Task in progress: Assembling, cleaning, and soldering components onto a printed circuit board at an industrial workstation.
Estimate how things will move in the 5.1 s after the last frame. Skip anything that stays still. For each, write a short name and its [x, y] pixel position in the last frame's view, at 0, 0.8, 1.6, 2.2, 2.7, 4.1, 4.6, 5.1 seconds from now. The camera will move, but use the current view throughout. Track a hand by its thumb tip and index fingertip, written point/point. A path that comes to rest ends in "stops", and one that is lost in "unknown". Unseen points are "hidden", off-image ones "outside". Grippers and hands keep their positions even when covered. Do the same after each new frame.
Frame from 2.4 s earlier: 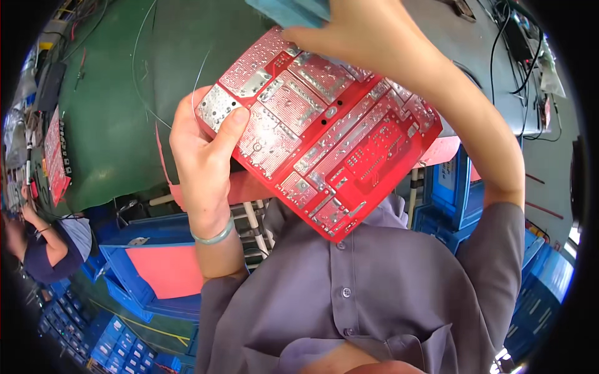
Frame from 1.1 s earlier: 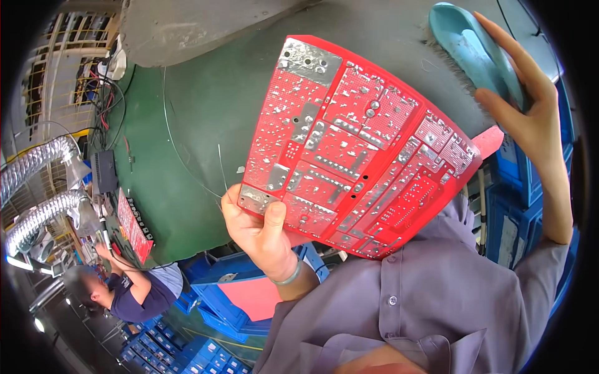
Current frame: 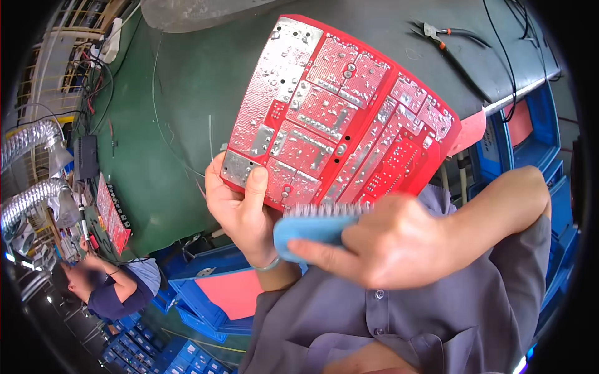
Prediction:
red printed circuit board: [335, 122] [329, 134] [337, 129] stops
light blue scrub brush: [323, 234] outside stops
black and orange side cutters: [447, 47] [447, 47] [394, 42] [394, 42] [374, 37] [357, 8] [335, 40] [339, 38]
thin silver solder wire: [190, 171] [223, 179] [220, 185] stops
left hand: [260, 164]/[237, 150] [258, 193]/[247, 180] [259, 204]/[256, 193] [259, 204]/[256, 195] [262, 205]/[260, 194] stops
right hand: [368, 224]/[315, 212] [467, 63]/[454, 23] [430, 62]/[407, 18] [430, 56]/[406, 19] [415, 51]/[386, 9] [394, 22]/outside [380, 51]/[348, 7] [386, 49]/[357, 13]

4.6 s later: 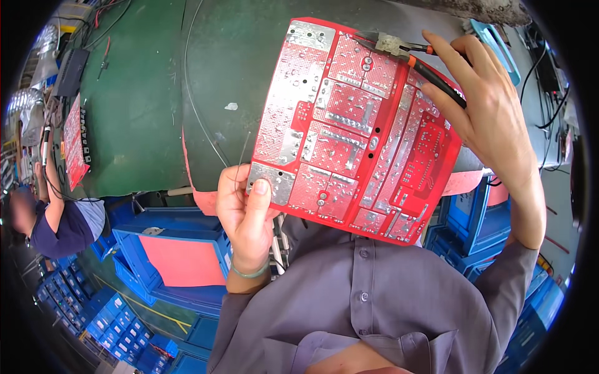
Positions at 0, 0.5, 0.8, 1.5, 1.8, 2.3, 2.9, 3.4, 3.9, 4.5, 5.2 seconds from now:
red printed circuit board: [360, 133] [360, 132] [361, 132] [358, 144] [357, 150] [357, 147] [360, 145] [355, 158] [336, 145] [325, 153] [334, 183]
black and orange side cutters: [414, 56] [413, 55] [414, 48] [436, 139] [450, 168] [384, 186] [383, 183] [392, 216] [345, 179] [340, 179] [330, 169]
thin silver solder wire: [213, 148] [213, 146] [212, 145] [213, 152] [218, 152] [218, 156] [216, 152] [223, 155] [223, 160] [229, 158] [247, 167]
right hand: [436, 84]/[430, 33] [439, 85]/[432, 42] [442, 78]/[434, 30] [460, 161]/[455, 117] [465, 192]/[469, 153] [412, 208]/[408, 175] [416, 203]/[413, 170] [414, 231]/[404, 190] [393, 197]/[357, 161] [400, 196]/[330, 152] [372, 178]/[293, 142]

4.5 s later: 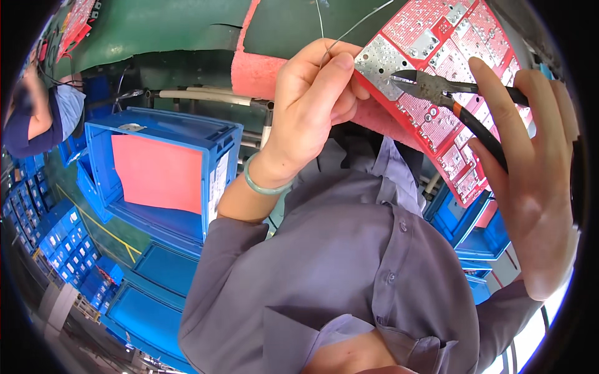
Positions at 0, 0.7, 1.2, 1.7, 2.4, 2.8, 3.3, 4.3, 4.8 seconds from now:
red printed circuit board: [447, 65] [454, 95] [447, 90] [454, 75] [448, 86] [448, 78] [441, 86] [454, 85] [450, 86]
black and orange side cutters: [455, 97] [461, 78] [456, 71] [458, 98] [451, 84] [466, 84] [458, 79] [468, 77] [465, 72]
thin silver solder wire: [321, 23] [339, 42] [330, 45] [337, 43] [333, 44] [329, 44] [328, 44] [319, 27] [314, 27]
right hand: [498, 139]/[476, 62] [493, 106]/[461, 29] [518, 104]/[480, 43] [497, 131]/[477, 53] [489, 124]/[459, 43] [502, 122]/[494, 64] [495, 114]/[479, 46] [500, 115]/[495, 55] [496, 108]/[494, 37]

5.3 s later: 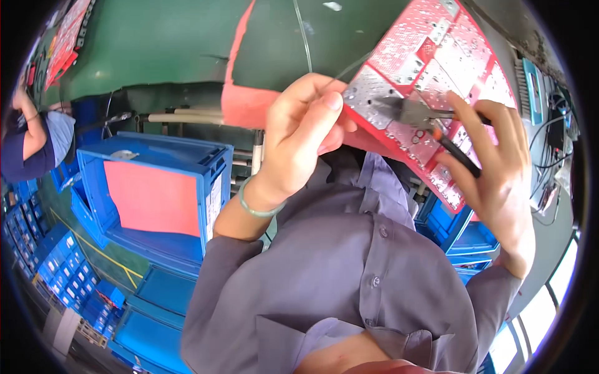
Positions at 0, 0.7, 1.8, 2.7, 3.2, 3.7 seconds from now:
red printed circuit board: [440, 84] [427, 99] [413, 97] [424, 103] [435, 100] [435, 100]
black and orange side cutters: [437, 123] [497, 91] [484, 178] [517, 117] stops
thin silver solder wire: [307, 51] [303, 51] [310, 40] [290, 33] [325, 46] [361, 52]
left hand: [336, 96]/[349, 96] [335, 104]/[338, 100] [335, 98]/[333, 64] [254, 74]/[291, 58] [308, 106]/[326, 65] [388, 122]/[402, 112]
right hand: [459, 156]/[461, 100] [492, 128]/[503, 91] [478, 197]/[497, 167] [527, 124]/[529, 112] [543, 115]/[537, 103] [553, 105]/[547, 88]

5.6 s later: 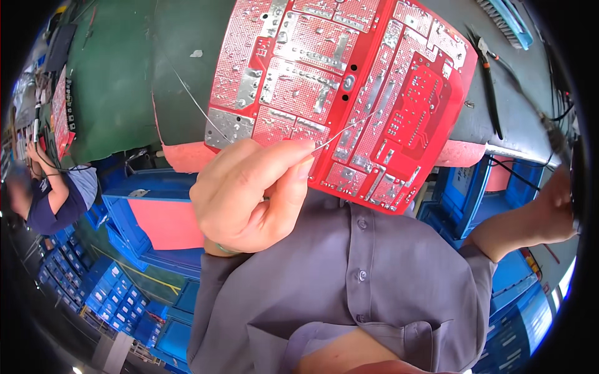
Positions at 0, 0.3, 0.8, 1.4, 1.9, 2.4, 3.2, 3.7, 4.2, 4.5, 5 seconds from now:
thin silver solder wire: [208, 120] [212, 115] [213, 112] [210, 112] [210, 112] [209, 115] [196, 110] [203, 114] [205, 113] [194, 115] [213, 95]
black-handled soldering iron: [550, 129] [494, 140] [482, 134] [483, 132] [483, 132] [478, 130] [507, 132] [473, 144] [470, 143] [506, 134] [481, 132]
left hand: [296, 154]/[299, 137] [298, 152]/[301, 136] [304, 153]/[305, 135] [297, 154]/[300, 139] [300, 151]/[300, 133] [296, 149]/[296, 130] [287, 132]/[282, 118] [295, 147]/[294, 131] [296, 144]/[298, 129] [284, 131]/[279, 116] [317, 115]/[318, 96]

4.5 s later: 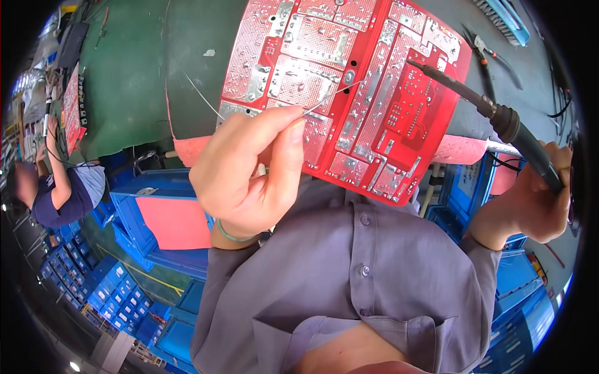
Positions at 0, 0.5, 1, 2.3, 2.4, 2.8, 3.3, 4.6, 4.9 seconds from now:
thin silver solder wire: [208, 103] [225, 86] [218, 87] [237, 73] [238, 69] [262, 69] [208, 60] [261, 94] [233, 101]
black-handled soldering iron: [505, 123] [479, 121] [485, 118] [536, 116] [534, 116] [530, 113] [532, 107] [502, 137] [510, 135]
left hand: [291, 119]/[286, 104] [321, 105]/[322, 86] [307, 102]/[307, 86] [208, 100]/[213, 78] [207, 96]/[213, 72] [217, 92]/[218, 75] [178, 95]/[184, 65] [246, 108]/[232, 98] [226, 117]/[210, 113]
right hand: [563, 202]/[559, 183] [552, 191]/[549, 170] [549, 198]/[550, 173] [568, 189]/[561, 167] [567, 190]/[562, 169] [566, 183]/[555, 178] [569, 181]/[564, 171] [563, 198]/[558, 173] [564, 199]/[555, 176]

